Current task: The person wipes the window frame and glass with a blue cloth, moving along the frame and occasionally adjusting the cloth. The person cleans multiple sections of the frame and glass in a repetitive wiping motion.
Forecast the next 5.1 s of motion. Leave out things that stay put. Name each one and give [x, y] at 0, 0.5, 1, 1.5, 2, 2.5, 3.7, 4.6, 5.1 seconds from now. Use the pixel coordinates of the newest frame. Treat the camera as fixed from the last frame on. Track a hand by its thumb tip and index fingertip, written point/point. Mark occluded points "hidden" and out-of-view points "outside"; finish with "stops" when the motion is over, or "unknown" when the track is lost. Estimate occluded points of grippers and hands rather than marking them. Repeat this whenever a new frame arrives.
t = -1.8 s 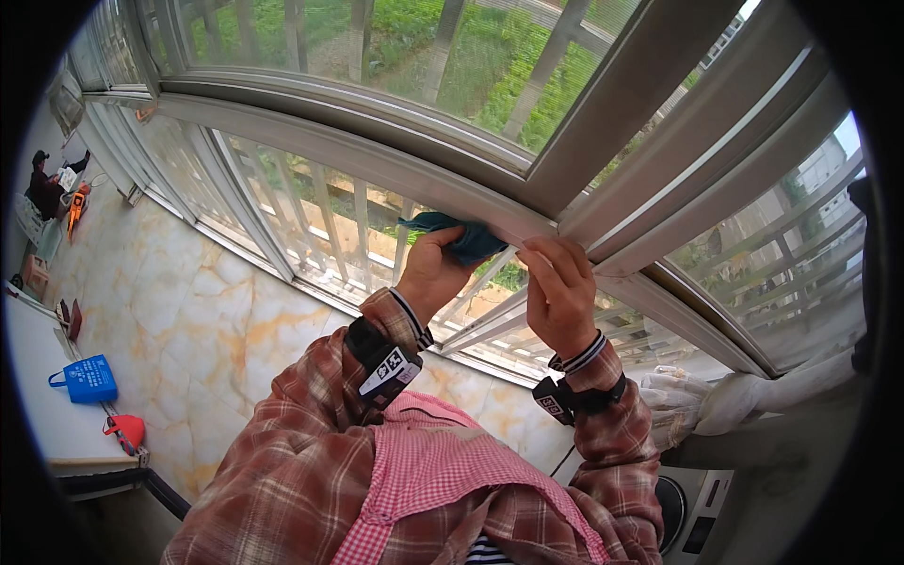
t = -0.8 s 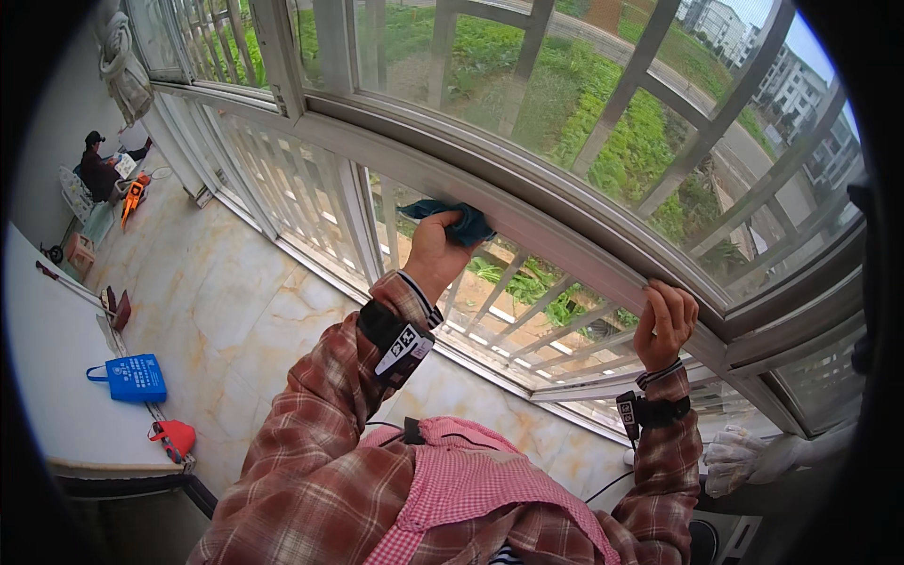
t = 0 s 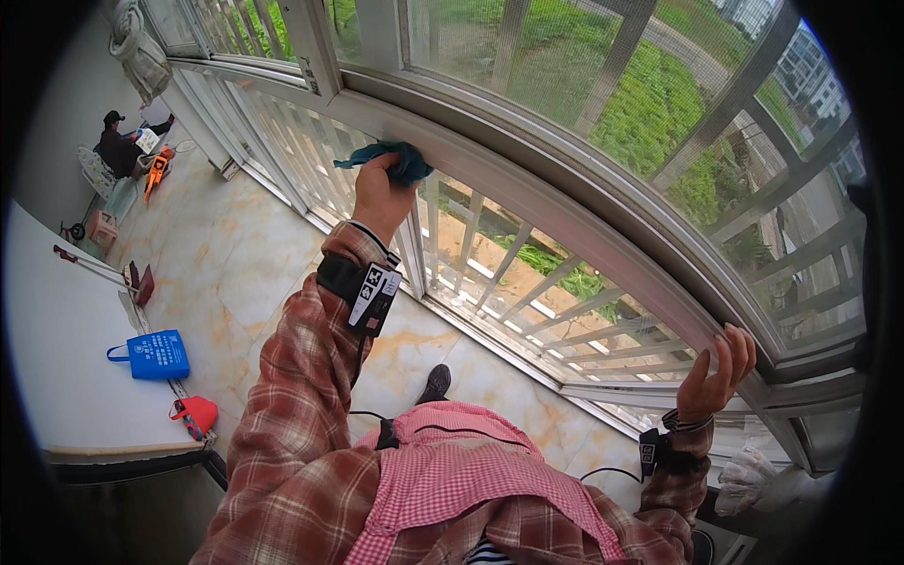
blue cloth: [394, 160] [458, 238] [436, 205] [482, 219] [466, 208] [545, 251] [652, 332] [388, 195] [341, 165]
left hand: [391, 153]/[401, 139] [460, 261]/[467, 224] [419, 207]/[421, 179] [408, 152]/[423, 166] [419, 142]/[437, 152] [385, 109]/[421, 120] [402, 127]/[423, 142] [372, 230]/[358, 167] [343, 160]/[332, 151]
right hand: [709, 348]/[711, 341] [481, 246]/[465, 229] [449, 197]/[440, 187] [480, 211]/[471, 196] [462, 202]/[456, 188] [569, 241]/[563, 225] [675, 322]/[687, 319] [397, 203]/[396, 188] [418, 178]/[425, 172]

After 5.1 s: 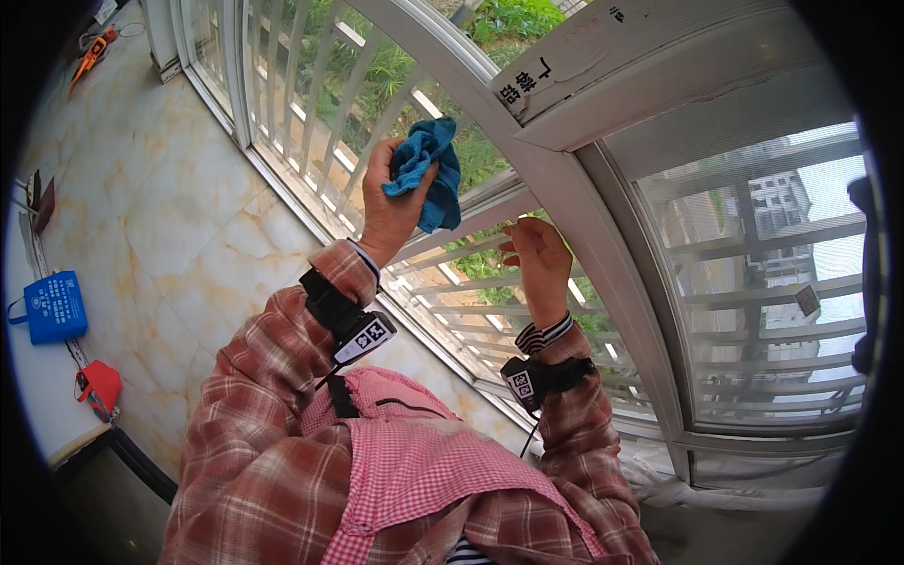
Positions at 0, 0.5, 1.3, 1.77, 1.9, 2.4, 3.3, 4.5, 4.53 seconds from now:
blue cloth: [427, 169] [498, 186] [504, 199] [400, 81] [446, 140] [468, 169] [357, 94] [467, 164] [473, 173]
left hand: [436, 167]/[417, 143] [506, 206]/[518, 164] [514, 203]/[509, 146] [416, 70]/[406, 55] [456, 130]/[453, 93] [411, 144]/[435, 106] [364, 68]/[379, 52] [294, 12]/[311, 12] [292, 12]/[309, 13]
right hand: [517, 229]/[515, 218] [511, 214]/[508, 222] [513, 226]/[511, 236] [494, 227]/[488, 254] [472, 197]/[456, 198] [476, 170]/[469, 159] [375, 98]/[372, 102] [487, 149]/[515, 180] [492, 158]/[519, 187]

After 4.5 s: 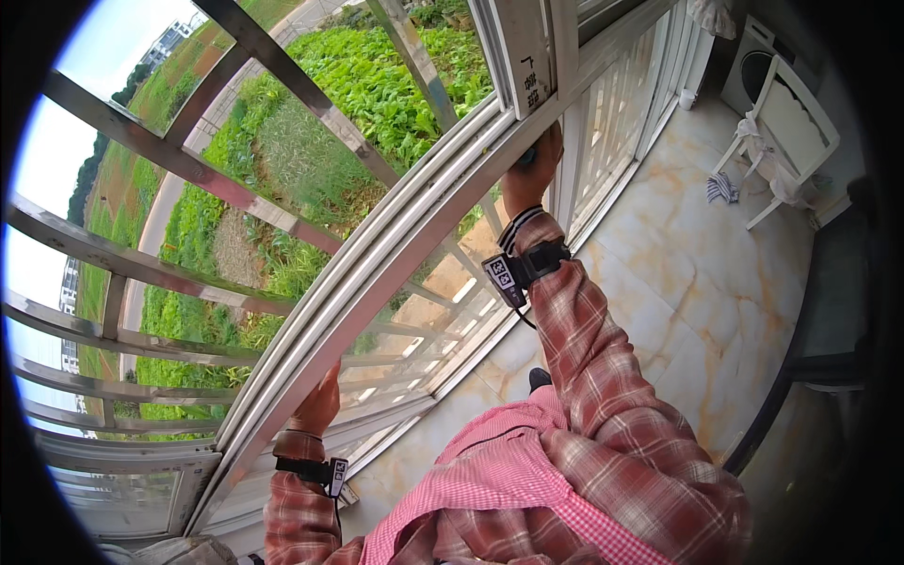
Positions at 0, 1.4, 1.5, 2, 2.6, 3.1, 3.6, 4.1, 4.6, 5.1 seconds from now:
blue cloth: [527, 157] [513, 191] [560, 147] [513, 202] [312, 406] [294, 451] [342, 438] [322, 482] [277, 439] [287, 427]
left hand: [331, 376]/[336, 356] [316, 408]/[325, 393] [320, 408]/[326, 393] [334, 407]/[333, 386] [307, 443]/[306, 431] [312, 474]/[295, 462] [331, 480]/[310, 465] [322, 478]/[302, 466] [285, 442]/[262, 439] [292, 429]/[282, 433]
right hand: [508, 140]/[540, 115] [504, 158]/[527, 137] [538, 126]/[564, 111] [480, 190]/[512, 160] [321, 393]/[297, 390] [296, 440]/[279, 430] [326, 432]/[319, 415] [326, 484]/[299, 482] [231, 452]/[221, 460] [234, 443]/[227, 451]

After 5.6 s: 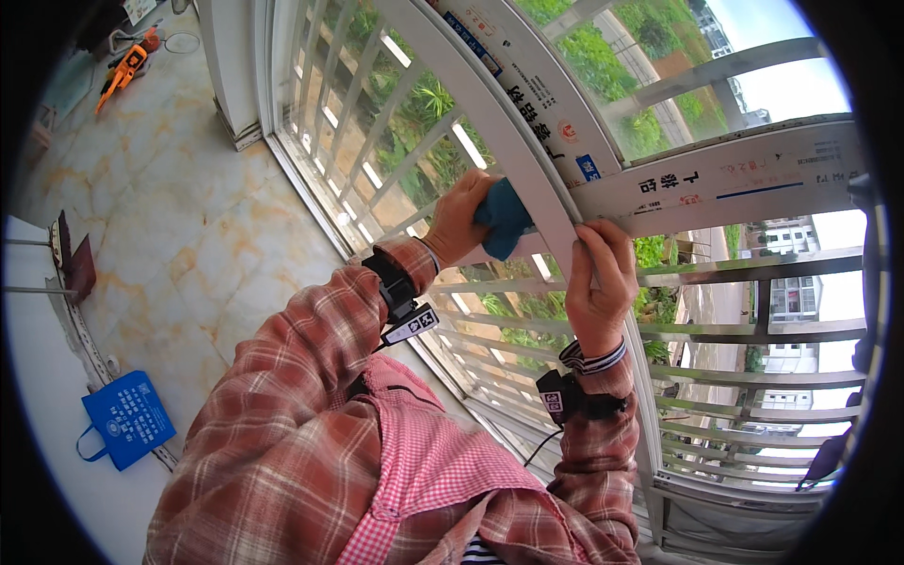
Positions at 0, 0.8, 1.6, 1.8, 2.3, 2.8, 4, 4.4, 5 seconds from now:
blue cloth: [504, 218] [505, 198] [498, 191] [491, 177] [401, 65] [449, 137] outside [346, 16] [336, 20]
left hand: [490, 212]/[496, 181] [508, 224]/[522, 202] [494, 218]/[519, 192] [492, 201]/[515, 186] [418, 76]/[403, 42] [440, 164]/[450, 156] outside [352, 30]/outside outside
right hand: [581, 245]/[580, 229] [512, 256]/[528, 244] [490, 269]/[480, 268] [496, 238]/[501, 213] [497, 201]/[509, 181] [475, 202]/[483, 186] [420, 90]/[426, 79] [380, 52]/[387, 40] [358, 45]/[369, 34]

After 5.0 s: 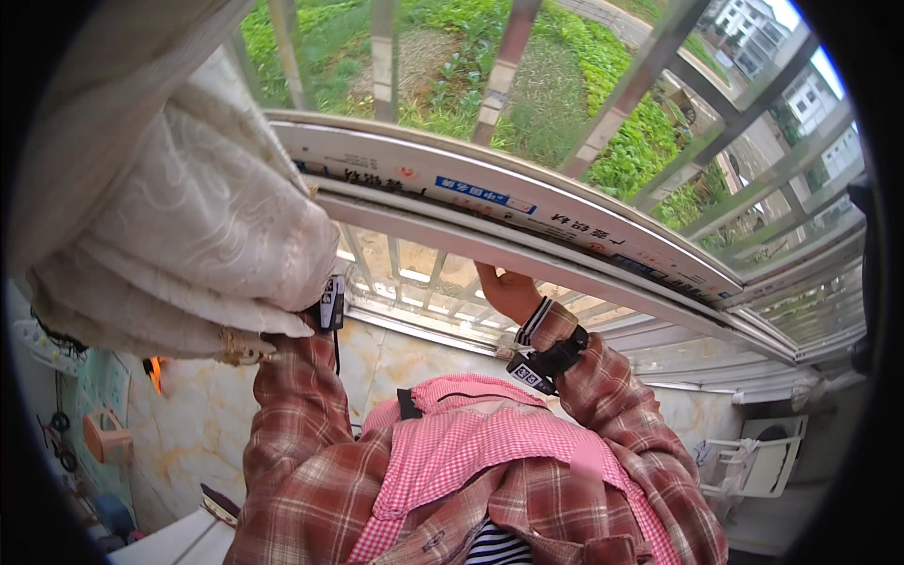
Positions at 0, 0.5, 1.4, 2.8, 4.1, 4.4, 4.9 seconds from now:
blue cloth: [431, 253] [419, 256] [647, 322] [560, 261] hidden [312, 197] [295, 262]
knotted cream lace curtain: [169, 226] [169, 226] [169, 226] [169, 226] [169, 226] [367, 186] [255, 265]
left hand: [278, 221]/[263, 209] [431, 258]/[400, 229] [426, 233]/[427, 220] [277, 211]/[271, 186] [288, 299]/[290, 275] [252, 302]/[250, 281] [197, 231]/[146, 191]
right hand: [472, 262]/[470, 243] [455, 269]/[448, 259] [650, 319]/[663, 318] [554, 260]/[581, 261] [319, 257]/[313, 229] [321, 256]/[316, 231] [301, 271]/[297, 245]

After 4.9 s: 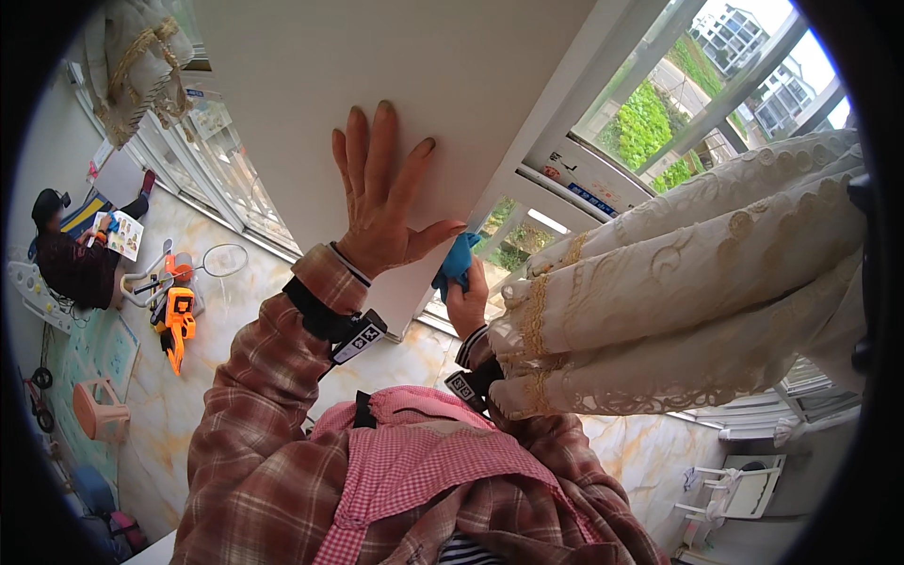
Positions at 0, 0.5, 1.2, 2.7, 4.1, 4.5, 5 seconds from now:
blue cloth: [456, 263] [544, 103] outside [478, 172] [477, 99] outside [509, 40]
left hand: [458, 215]/[421, 138] [456, 217]/[420, 148] [460, 214]/[426, 149] [464, 195]/[423, 118] [494, 156]/[544, 116] outside [509, 104]/[564, 68]
right hand: [459, 273]/[464, 246] [541, 147]/[560, 97] outside [467, 217]/[484, 152] [571, 139]/[573, 89] [527, 87]/[581, 37] [570, 100]/[610, 53]

